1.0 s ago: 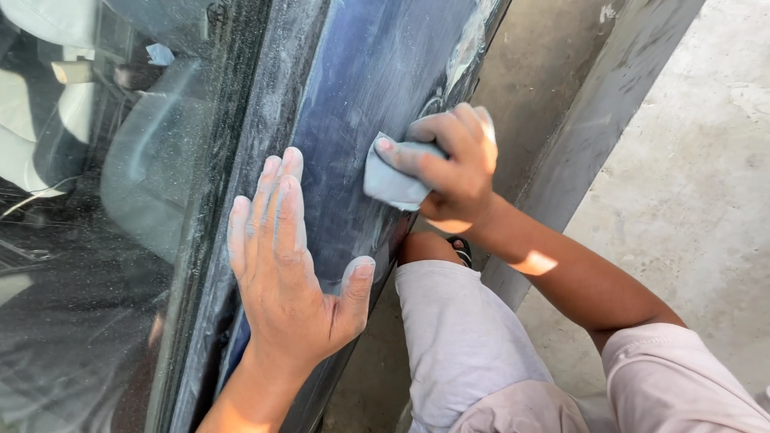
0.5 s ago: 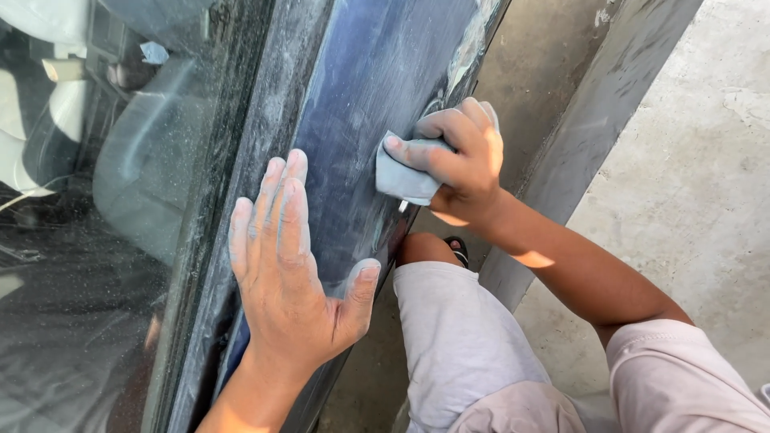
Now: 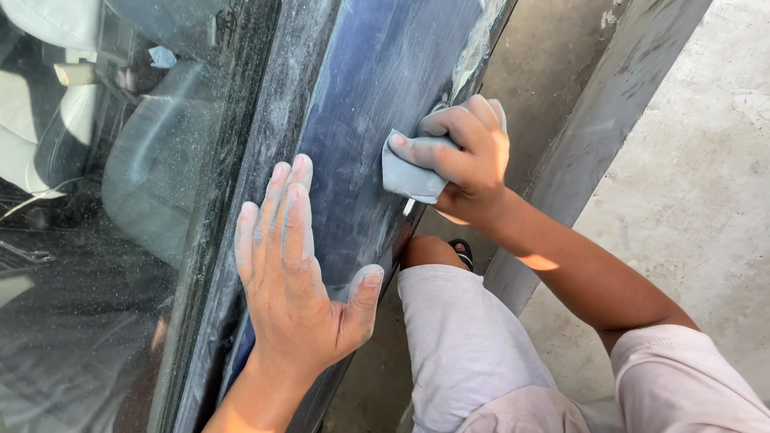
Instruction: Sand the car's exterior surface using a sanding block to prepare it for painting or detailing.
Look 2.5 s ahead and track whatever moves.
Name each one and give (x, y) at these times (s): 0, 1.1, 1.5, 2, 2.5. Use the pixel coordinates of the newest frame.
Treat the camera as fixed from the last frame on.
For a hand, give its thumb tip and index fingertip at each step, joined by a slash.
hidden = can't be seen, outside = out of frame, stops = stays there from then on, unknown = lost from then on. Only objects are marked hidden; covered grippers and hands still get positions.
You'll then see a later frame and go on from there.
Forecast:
folded light blue-gray sandpaper pad: (414, 170) (386, 232) (420, 155) (408, 175) (405, 181)
right hand: (386, 184)/(381, 164) (377, 209)/(373, 185) (386, 178)/(385, 155) (383, 185)/(381, 164) (390, 170)/(384, 168)

